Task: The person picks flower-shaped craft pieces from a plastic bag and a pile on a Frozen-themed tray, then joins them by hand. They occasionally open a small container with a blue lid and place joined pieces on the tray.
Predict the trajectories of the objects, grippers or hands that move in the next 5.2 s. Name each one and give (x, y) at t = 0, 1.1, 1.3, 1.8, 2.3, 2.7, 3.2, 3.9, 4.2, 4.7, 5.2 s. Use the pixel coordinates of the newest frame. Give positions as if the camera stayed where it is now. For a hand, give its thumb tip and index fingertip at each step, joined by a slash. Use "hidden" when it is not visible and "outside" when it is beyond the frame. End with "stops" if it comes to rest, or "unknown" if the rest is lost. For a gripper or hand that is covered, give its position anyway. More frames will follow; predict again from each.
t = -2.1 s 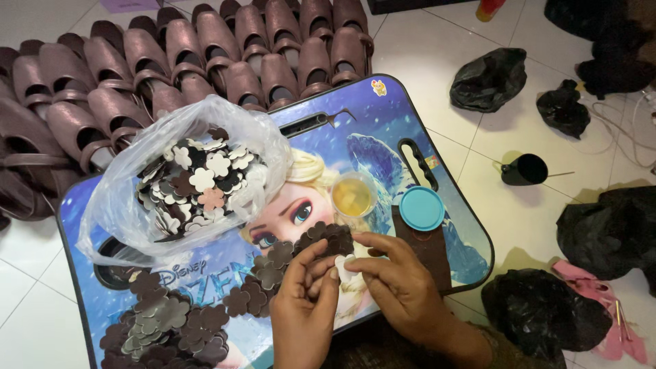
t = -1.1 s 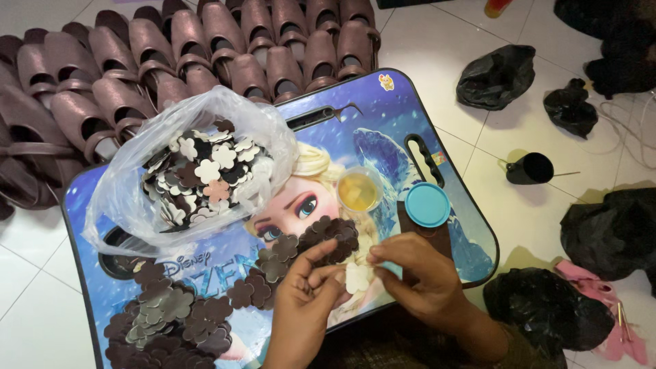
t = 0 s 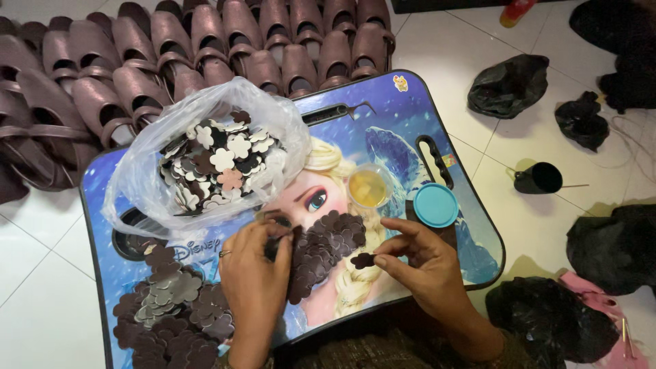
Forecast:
brown flower cutout with white back: (363, 260) (342, 285) (341, 284) (338, 282) (335, 277) (337, 273) (338, 276) (343, 283) (341, 276) stops
left hand: (287, 241)/(278, 234) (305, 266)/(317, 237) (305, 266)/(316, 239) (298, 266)/(311, 239) (328, 279)/(307, 235) (328, 276)/(307, 233) (339, 278)/(306, 234) (340, 282)/(312, 239) (345, 288)/(310, 238) (350, 288)/(315, 240) (348, 285)/(317, 242)
right hand: (381, 262)/(385, 223) (354, 275)/(338, 223) (353, 274)/(339, 222) (349, 274)/(341, 220) (351, 270)/(346, 214) (351, 284)/(348, 228) (354, 283)/(349, 233) (355, 277)/(348, 232) (356, 274)/(352, 228) (352, 282)/(349, 230) (356, 281)/(353, 224)

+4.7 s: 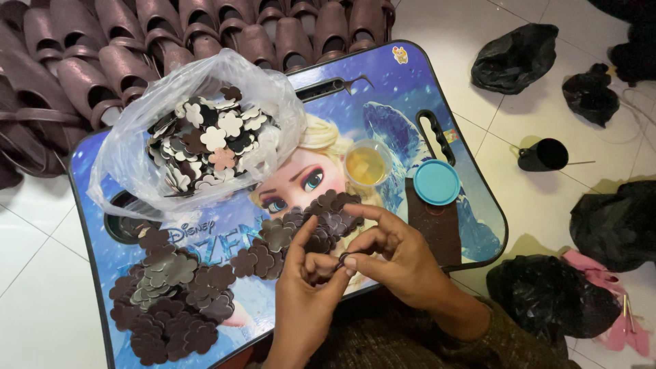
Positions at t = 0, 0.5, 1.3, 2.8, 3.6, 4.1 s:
brown flower cutout with white back: (344, 261) (344, 259) (392, 127) stops
left hand: (350, 269)/(314, 222) (348, 267)/(316, 225) (320, 252)/(303, 226) (212, 125)/(202, 107) (328, 270)/(329, 249) (301, 283)/(307, 267)
right hand: (352, 263)/(348, 212) (356, 263)/(352, 205) (398, 133)/(401, 89) (379, 242)/(368, 229) (294, 361)/(276, 320) (355, 261)/(334, 229)

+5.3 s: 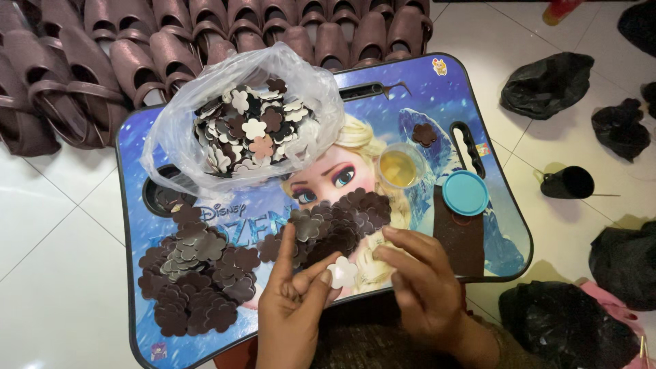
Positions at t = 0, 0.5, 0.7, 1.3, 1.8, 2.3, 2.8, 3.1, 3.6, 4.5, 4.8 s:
brown flower cutout with white back: (341, 273) (378, 255) (392, 248) (375, 257) (372, 272) (362, 273) (363, 279) (361, 279) (360, 279) (361, 272) (359, 271)
dark brown flower cutout: hidden hidden hidden (324, 234) (338, 245) (358, 271) (360, 277) (359, 279) hidden hidden hidden
left hand: (326, 274)/(288, 226) (339, 274)/(324, 234) (329, 238)/(322, 222) (314, 236)/(309, 230) (318, 242)/(321, 243) (339, 264)/(341, 268) (342, 267)/(346, 270) (340, 270)/(345, 271) (346, 269)/(349, 255) (354, 276)/(339, 242) (353, 274)/(334, 236)
right hand: (393, 273)/(382, 255) (386, 284)/(394, 232) (406, 256)/(421, 212) (394, 264)/(403, 217) (388, 274)/(392, 214) (381, 275)/(376, 208) (379, 277)/(370, 208) (375, 277)/(368, 207) (373, 276)/(368, 207) (377, 278)/(377, 216) (378, 270)/(375, 212)

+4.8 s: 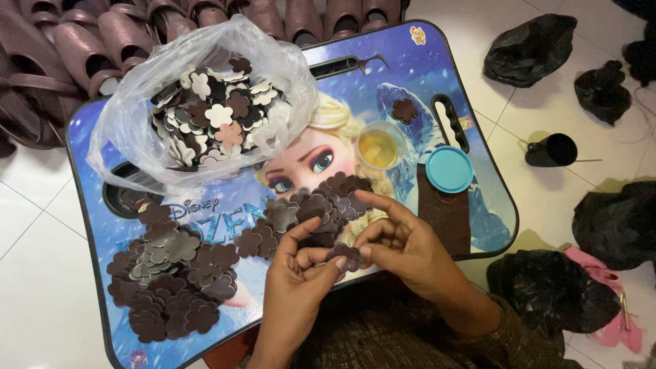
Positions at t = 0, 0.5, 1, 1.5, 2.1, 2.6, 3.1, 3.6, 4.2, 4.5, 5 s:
brown flower cutout with white back: (345, 257) (345, 259) (345, 248) (346, 243) (376, 210) (402, 118) (407, 120) (409, 122) stops
left hand: (339, 261)/(318, 223) (340, 264)/(317, 225) (341, 267)/(307, 212) (340, 251)/(304, 207) (333, 252)/(307, 208) (287, 243)/(272, 218) (278, 241)/(264, 218) (275, 243)/(259, 220) (270, 243)/(254, 220) (246, 215)/(231, 196) (237, 112)/(229, 102)
right hand: (364, 256)/(358, 197) (358, 264)/(355, 201) (359, 253)/(361, 192) (359, 248)/(364, 189) (388, 214)/(396, 164) (407, 122)/(417, 77) (411, 119)/(411, 79) (408, 124)/(405, 67) (420, 98)/(424, 44) (414, 122)/(396, 74) (427, 108)/(428, 52)

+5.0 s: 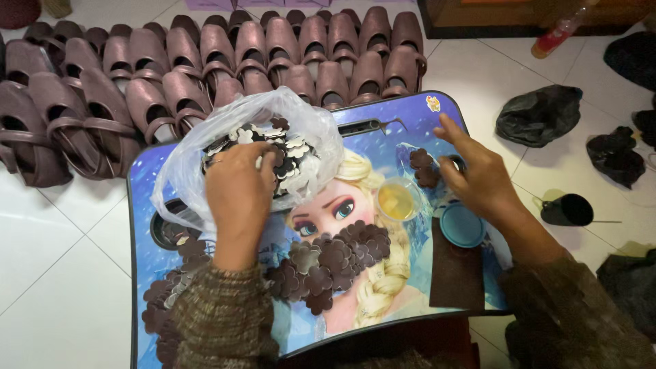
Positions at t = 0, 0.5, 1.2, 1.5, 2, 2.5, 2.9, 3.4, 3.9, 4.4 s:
brown flower cutout with white back: hidden hidden (268, 197) (331, 258) (343, 262) (348, 266) (348, 271) (376, 305) (376, 303) (364, 283)
left hand: (270, 156)/(264, 147) (273, 161)/(262, 142) (270, 204)/(267, 192) (323, 264)/(318, 243) (334, 271)/(322, 240) (338, 272)/(325, 240) (350, 280)/(319, 234) (369, 321)/(368, 318) (370, 312)/(371, 316) (363, 294)/(357, 277)
right hand: (441, 161)/(442, 114) (406, 230)/(407, 201) (384, 234)/(398, 207) (388, 245)/(405, 221) (397, 242)/(411, 221) (398, 238)/(406, 220) (391, 277)/(398, 245) (391, 307)/(408, 285) (392, 305)/(443, 267) (385, 293)/(405, 230)

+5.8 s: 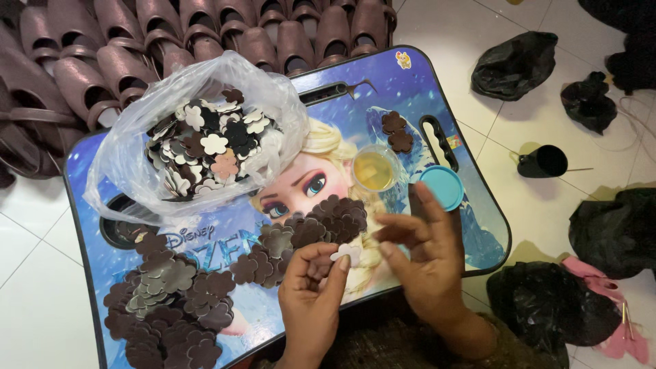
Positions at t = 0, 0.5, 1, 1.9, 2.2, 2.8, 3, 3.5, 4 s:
brown flower cutout with white back: (347, 255) (346, 251) (349, 254) (362, 257) (356, 258) (329, 250) (337, 251) (340, 256) (327, 256)
left hand: (343, 263)/(335, 249) (342, 259)/(333, 252) (345, 273)/(343, 272) (337, 273)/(333, 278) (351, 281)/(351, 280) (327, 259)/(318, 241) (327, 263)/(312, 230) (329, 268)/(307, 230) (314, 266)/(292, 229)
right hand: (388, 248)/(425, 184) (376, 257)/(410, 188) (386, 252)/(394, 196) (375, 255)/(391, 198) (367, 255)/(382, 196) (440, 233)/(433, 208) (377, 271)/(359, 257) (365, 273)/(349, 256) (434, 226)/(441, 178)

